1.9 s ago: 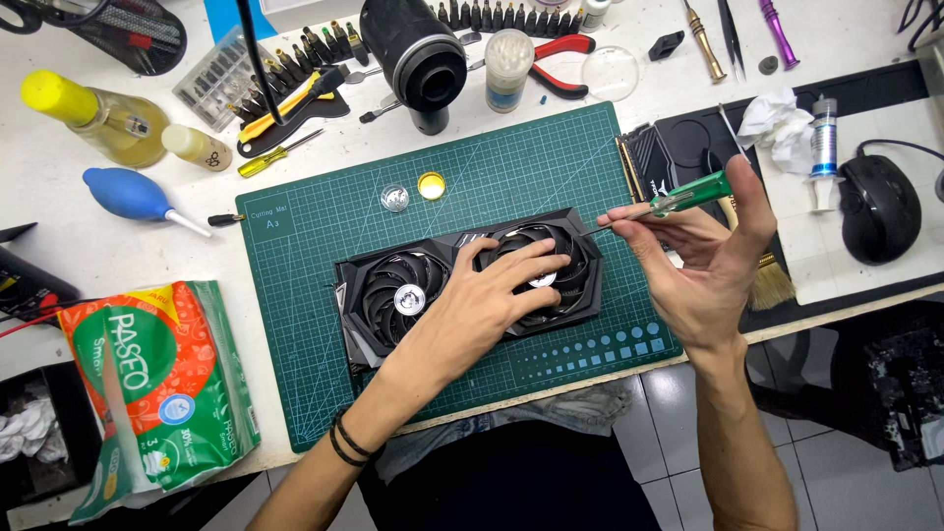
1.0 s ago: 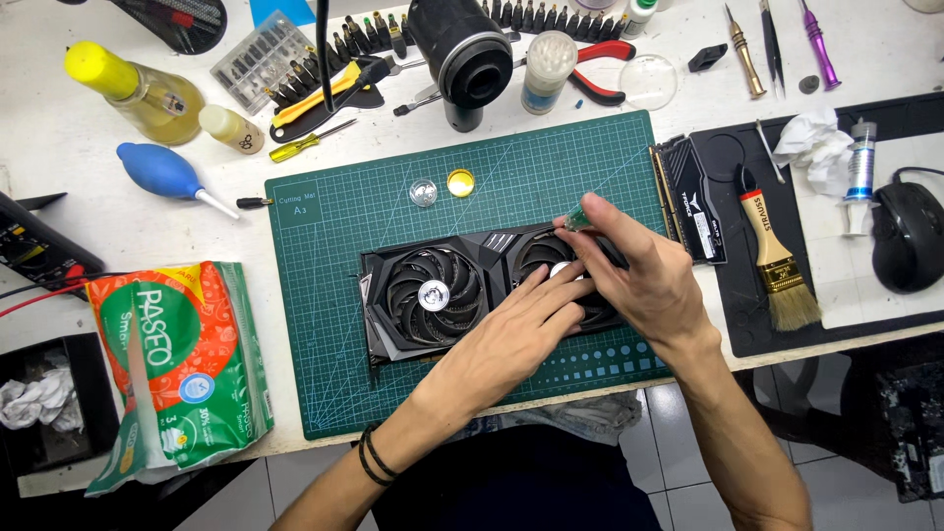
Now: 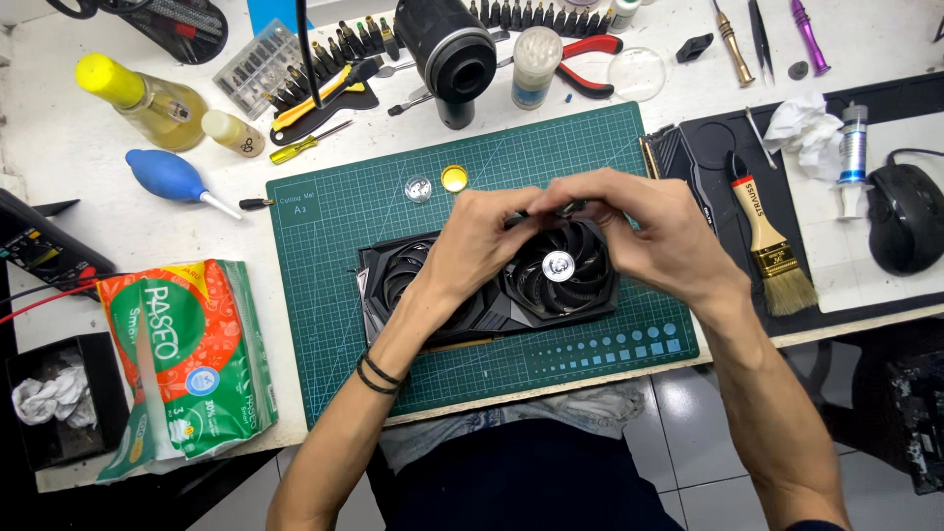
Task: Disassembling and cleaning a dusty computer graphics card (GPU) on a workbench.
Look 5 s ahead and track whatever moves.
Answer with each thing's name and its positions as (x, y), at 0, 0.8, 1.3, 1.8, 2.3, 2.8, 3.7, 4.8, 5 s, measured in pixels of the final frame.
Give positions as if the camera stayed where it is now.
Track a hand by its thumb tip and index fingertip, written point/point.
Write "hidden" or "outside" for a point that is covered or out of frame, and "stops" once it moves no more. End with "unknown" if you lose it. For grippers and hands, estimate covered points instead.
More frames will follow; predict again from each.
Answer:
green-handled screwdriver: (572, 208) (576, 193) (573, 195) (660, 197) (703, 226) (668, 273) (608, 293) hidden hidden
left hand: (557, 219)/(566, 205) (575, 222)/(554, 212) (557, 250)/(544, 205) (439, 191)/(435, 178) (413, 183)/(410, 158) (542, 287)/(575, 265) (532, 283)/(573, 252) (577, 319)/(546, 325) (556, 315)/(563, 313)
right hand: (596, 203)/(553, 187) (540, 222)/(559, 191) (557, 207)/(544, 201) (617, 201)/(617, 189) (662, 229)/(669, 215) (637, 289)/(729, 236) (592, 320)/(626, 285) (604, 305)/(612, 323) (621, 332)/(571, 324)

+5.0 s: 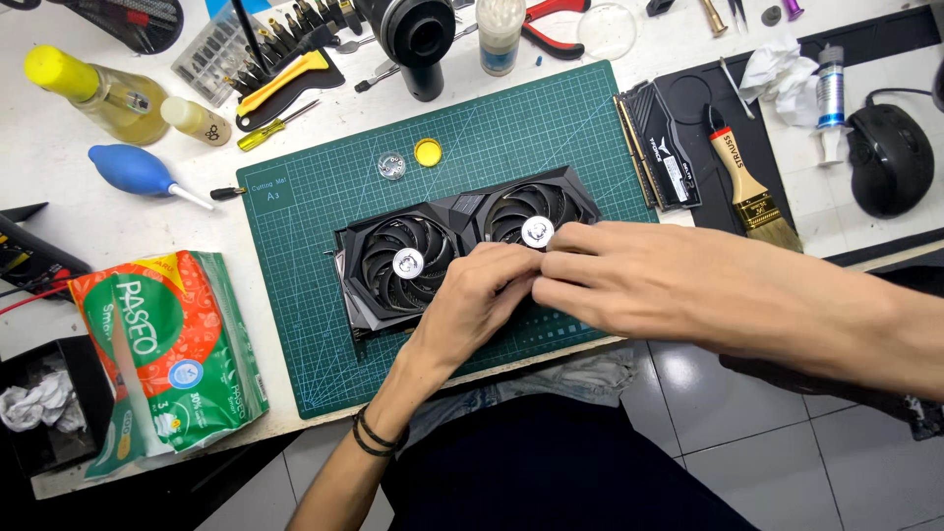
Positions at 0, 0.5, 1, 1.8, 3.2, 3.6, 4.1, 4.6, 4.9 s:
green-handled screwdriver: hidden hidden (584, 254) (599, 94) (565, 127) stops
left hand: (537, 277)/(544, 274) (554, 278)/(561, 253) (558, 290)/(561, 252) (396, 153)/(387, 146) (399, 328)/(362, 209) (397, 328)/(364, 206) (399, 327)/(365, 205) (408, 336)/(353, 207) (410, 339)/(356, 211)
right hand: (601, 285)/(550, 281) (632, 251)/(549, 249) (560, 276)/(552, 247) (598, 144)/(601, 95) (577, 296)/(544, 160) (577, 293)/(549, 158) (576, 290)/(547, 153) (565, 304)/(575, 163) (544, 303)/(609, 188)

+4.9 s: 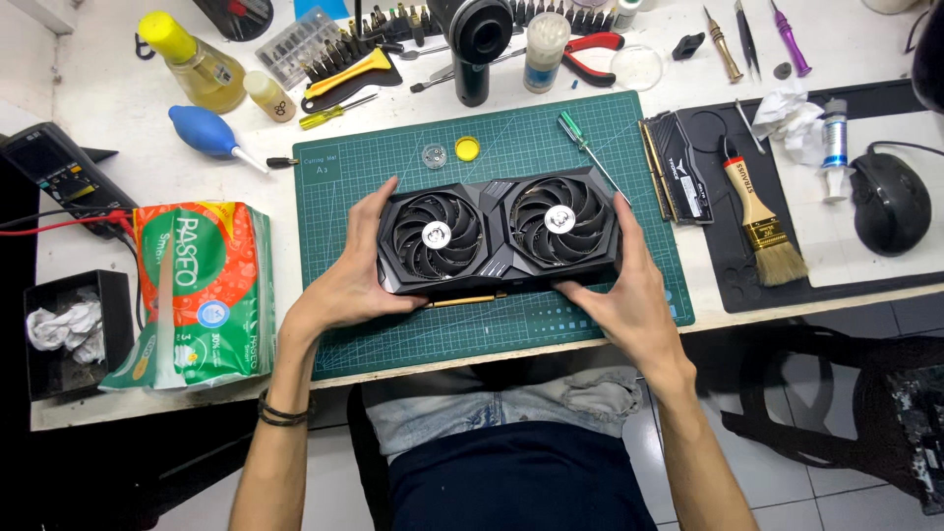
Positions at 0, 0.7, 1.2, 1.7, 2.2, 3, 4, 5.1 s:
black cooling fan: (559, 220) (545, 204) stops
curved silver tweezers: hidden hidden hidden hidden hidden hidden (566, 314) (596, 274)
left hand: (426, 310)/(396, 181) (444, 337)/(374, 222) (504, 316)/(470, 179) (505, 280)/(464, 145) (436, 54)/(436, 56) (436, 44)/(433, 46) (500, 312)/(480, 258) (477, 317)/(423, 206)
right hand: (557, 287)/(627, 186) (578, 275)/(613, 152) (658, 122)/(654, 94) outside (695, 121)/(686, 98) (719, 238)/(710, 222) (565, 356)/(593, 272) (584, 270)/(587, 264)

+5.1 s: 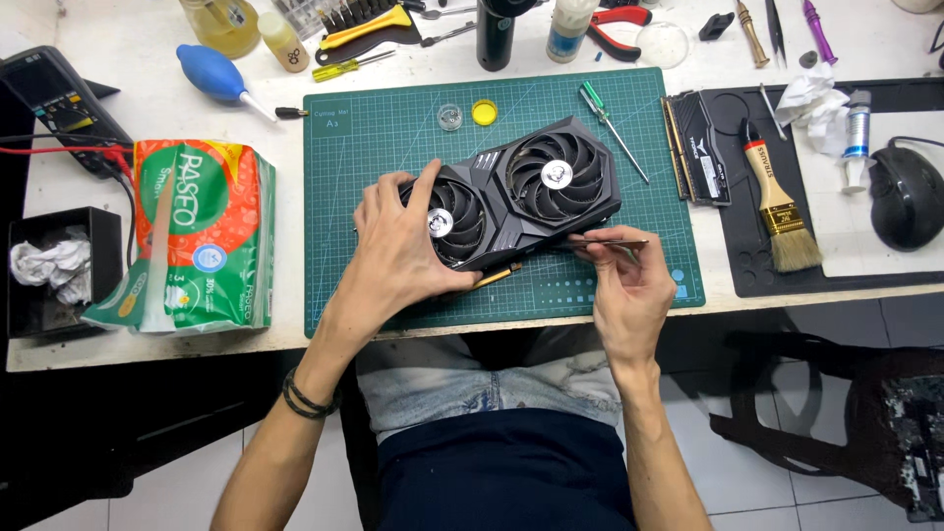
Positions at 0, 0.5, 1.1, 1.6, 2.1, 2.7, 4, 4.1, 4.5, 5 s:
curved silver tweezers: (608, 243) (609, 242) (601, 242) (606, 244) (604, 246) (614, 225) (618, 230) (619, 227) (621, 235) (602, 261)
left hand: (481, 284)/(434, 165) (483, 282)/(434, 165) (481, 282)/(435, 163) (479, 283)/(434, 165) (479, 285)/(436, 165) (510, 276)/(465, 156) (510, 274)/(477, 150) stops
right hand: (596, 238)/(599, 233) (575, 240)/(580, 237) (574, 236)/(573, 235) (580, 240)/(580, 238) (574, 241)/(576, 239) (584, 225)/(587, 226) (589, 224)/(591, 227) (591, 225)/(592, 229) (593, 233)/(596, 233) (575, 251)/(582, 251)

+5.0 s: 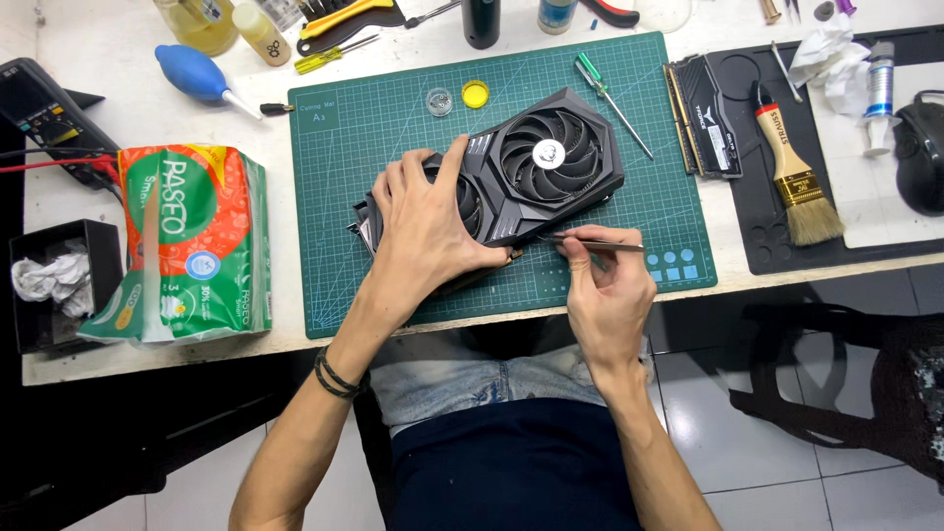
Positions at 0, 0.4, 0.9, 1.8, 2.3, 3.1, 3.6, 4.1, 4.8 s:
graphics card with heatsink: (493, 189) (490, 190) (488, 193) (486, 191) (487, 188) (486, 177) (491, 190) (494, 184) (488, 213)
black fan shroud: (493, 183) (492, 184) (492, 187) (493, 185) (492, 183) (491, 175) (492, 188) (491, 178) (479, 155)
black cooling fan: (549, 153) (548, 154) (547, 156) (548, 154) (547, 151) (546, 143) (546, 158) (546, 147) (533, 109)
curved silver tweezers: (600, 245) (592, 243) (577, 254) (591, 233) (602, 211) (602, 207) (605, 220) (623, 228) (651, 197)
left hand: (509, 259)/(463, 137) (507, 261)/(461, 138) (510, 260)/(460, 138) (508, 261)/(458, 138) (507, 258)/(456, 135) (508, 257)/(458, 131) (509, 262)/(459, 139) (511, 257)/(457, 134) (496, 206)/(454, 125)
right hand: (572, 236)/(579, 235) (565, 235)/(573, 232) (549, 240)/(555, 238) (561, 226)/(563, 225) (569, 211)/(572, 213) (571, 207)/(574, 213) (574, 210)/(575, 216) (594, 222)/(596, 222) (640, 205)/(645, 171)

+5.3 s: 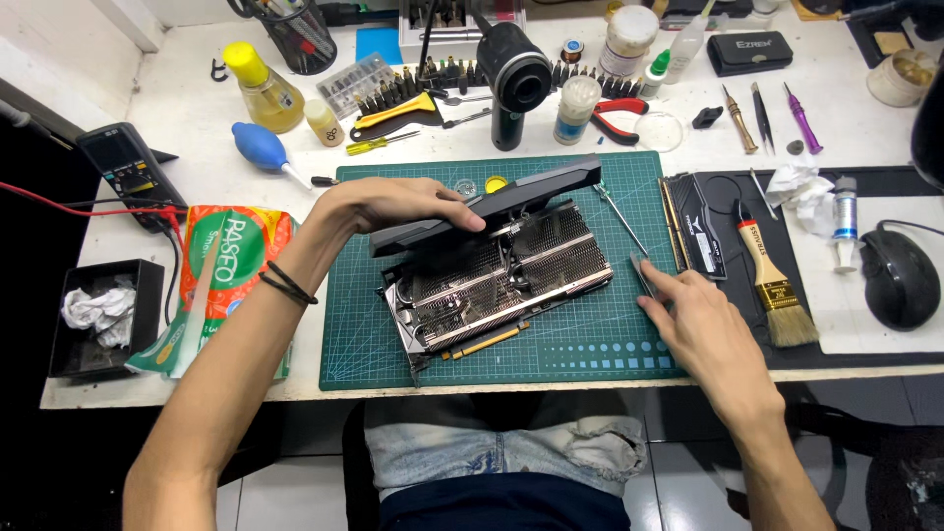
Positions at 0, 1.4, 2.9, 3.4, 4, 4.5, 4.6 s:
graphics card with heatsink: (499, 280) (477, 287) (500, 333) stops
black fan shroud: (487, 209) (476, 188) (506, 228) (506, 232) (506, 278) (499, 291) (495, 293)
black cooling fan: hidden hidden (602, 184) (583, 181) (540, 174) (546, 189) (546, 189)
left hand: (478, 217)/(471, 220) (467, 178)/(468, 206) (492, 210)/(492, 235) (488, 217)/(477, 232) (487, 319)/(492, 240) (484, 359)/(488, 239) (483, 359)/(487, 236)
right hand: (648, 302)/(646, 265) (557, 319)/(533, 223) (649, 206)/(645, 170) (594, 186)/(578, 175) (568, 191)/(546, 173) (568, 223)/(543, 199) (568, 226)/(544, 199)

